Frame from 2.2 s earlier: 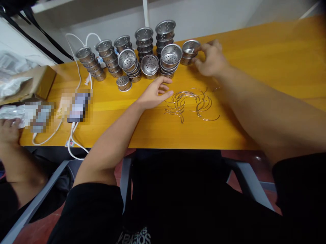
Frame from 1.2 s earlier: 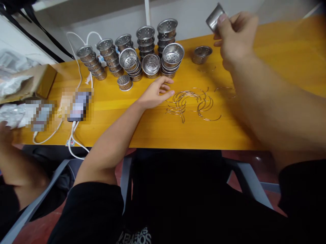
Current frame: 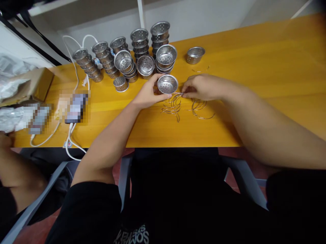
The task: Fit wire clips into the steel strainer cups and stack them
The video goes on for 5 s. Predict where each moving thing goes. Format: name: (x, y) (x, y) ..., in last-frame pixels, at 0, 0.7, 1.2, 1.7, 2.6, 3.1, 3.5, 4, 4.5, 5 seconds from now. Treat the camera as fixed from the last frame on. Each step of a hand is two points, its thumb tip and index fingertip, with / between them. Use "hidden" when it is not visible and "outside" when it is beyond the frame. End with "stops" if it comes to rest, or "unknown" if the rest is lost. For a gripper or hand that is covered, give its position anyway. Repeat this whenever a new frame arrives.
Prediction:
steel strainer cup: (167, 85) (167, 84) (166, 84) (165, 82) (160, 81) stops
curved wire clip: (180, 95) (185, 89) (187, 82) (190, 77) stops
left hand: (173, 97)/(167, 78) (172, 96)/(166, 78) (171, 96)/(166, 77) (165, 97)/(164, 75) (166, 96)/(162, 73) (166, 96)/(162, 75) (167, 92)/(162, 70) (167, 95)/(160, 72) (167, 95)/(162, 74) (166, 92)/(162, 70)
right hand: (181, 96)/(181, 96) (181, 94)/(186, 88) (179, 84)/(186, 76) (180, 72)/(185, 74) (180, 73)/(183, 73) stops

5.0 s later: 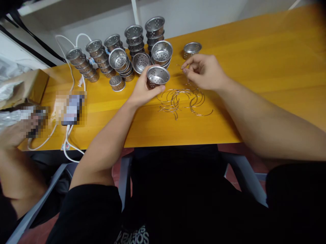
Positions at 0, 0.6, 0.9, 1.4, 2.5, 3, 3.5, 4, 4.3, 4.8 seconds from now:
curved wire clip: (186, 74) (186, 74) (186, 74) (185, 72) (166, 76) (164, 77) (163, 78) (165, 80) (163, 81) (162, 78)
left hand: (163, 90)/(158, 68) (161, 91)/(158, 66) (162, 93)/(158, 71) (163, 94)/(158, 70) (171, 91)/(162, 71) (170, 96)/(164, 74) (163, 92)/(161, 74) (164, 92)/(162, 72) (163, 92)/(162, 73) (163, 91)/(159, 69)
right hand: (175, 72)/(180, 72) (179, 73)/(180, 72) (181, 74)/(180, 72) (178, 72)/(174, 68) (157, 77)/(163, 76) (156, 76)/(163, 78) (155, 82)/(164, 80) (156, 86)/(169, 79) (154, 87)/(166, 79) (162, 86)/(161, 82)

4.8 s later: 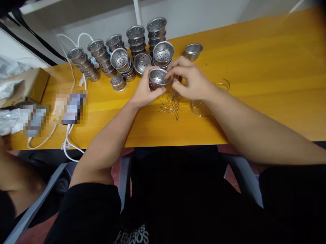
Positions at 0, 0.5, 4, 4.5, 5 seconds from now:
steel strainer cup: (159, 78) (161, 76) (180, 65) stops
steel strainer cup: (193, 52) (193, 52) (164, 85) (164, 85) (163, 81)
curved wire clip: hidden hidden (188, 93) (184, 91) (193, 81)
left hand: (163, 92)/(160, 70) (167, 90)/(159, 68) (169, 99)/(166, 78) (168, 99)/(166, 77) (163, 98)/(161, 72)
right hand: (163, 87)/(162, 83) (163, 85)/(166, 79) (189, 98)/(188, 96) (188, 92)/(186, 96) (184, 77)/(194, 74)

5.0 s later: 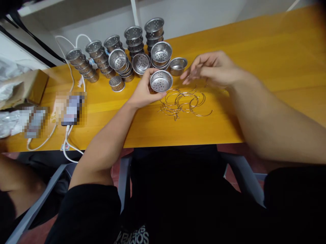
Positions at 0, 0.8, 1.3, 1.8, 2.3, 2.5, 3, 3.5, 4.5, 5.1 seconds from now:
steel strainer cup: (161, 81) (156, 79) (160, 80) (167, 86) (168, 86) (168, 86) (163, 85) (165, 83) (162, 81) (161, 82)
curved wire clip: (191, 81) (190, 83) (182, 82) (171, 81) (169, 81) (170, 82) (169, 84) (170, 83) (167, 80) (165, 82)
left hand: (162, 98)/(159, 72) (166, 94)/(159, 69) (165, 93)/(161, 67) (172, 102)/(166, 75) (174, 105)/(168, 75) (173, 105)/(170, 77) (167, 99)/(166, 76) (172, 98)/(168, 71) (167, 94)/(164, 71) (167, 96)/(164, 72)
right hand: (182, 77)/(192, 74) (180, 74)/(191, 67) (167, 71)/(175, 73) (162, 76)/(165, 76) (160, 75)/(162, 73) (161, 75)/(163, 74) (169, 92)/(173, 83) (165, 92)/(173, 83) (168, 79)/(169, 77) (166, 96)/(161, 89)

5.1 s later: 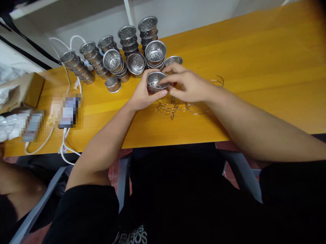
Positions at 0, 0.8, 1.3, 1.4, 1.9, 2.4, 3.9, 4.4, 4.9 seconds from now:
steel strainer cup: (157, 82) (191, 37) (175, 56) (175, 59) stops
steel strainer cup: (68, 58) (68, 58) (68, 58) (68, 58) (68, 58) (68, 58) hidden (64, 57) (54, 52)
short stack of steel strainer cups: (74, 66) (74, 66) (74, 66) (74, 66) (74, 66) (74, 66) hidden (73, 66) (65, 62)
left hand: (163, 96)/(160, 72) (161, 88)/(157, 69) (161, 90)/(158, 72) (161, 90)/(158, 72) (160, 91)/(159, 76) (160, 87)/(149, 89) unknown
right hand: (162, 95)/(157, 89) (184, 52)/(191, 47) (171, 66)/(179, 62) (170, 66)/(178, 63) (172, 71)/(181, 49) (169, 76)/(179, 52) (168, 76)/(176, 60) (168, 78)/(174, 62) (168, 78)/(175, 64)

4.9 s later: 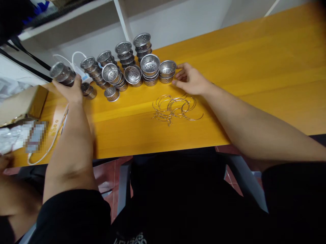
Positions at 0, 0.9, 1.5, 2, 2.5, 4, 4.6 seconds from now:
steel strainer cup: (58, 71) (164, 89) (222, 48) (221, 47) (208, 42) (147, 87) (148, 88)
short stack of steel strainer cups: (68, 79) (154, 97) (211, 56) (208, 63) (208, 67) stops
left hand: (99, 74)/(78, 71) (164, 110)/(153, 79) (150, 100)/(145, 83) (149, 100)/(146, 86) (150, 101)/(148, 85) (152, 98)/(144, 80) (152, 99)/(144, 81)
right hand: (165, 86)/(170, 72) (154, 109)/(146, 78) (201, 73)/(225, 40) (206, 61)/(223, 36) (196, 47)/(208, 27) (171, 109)/(172, 108) (170, 107)/(172, 105)

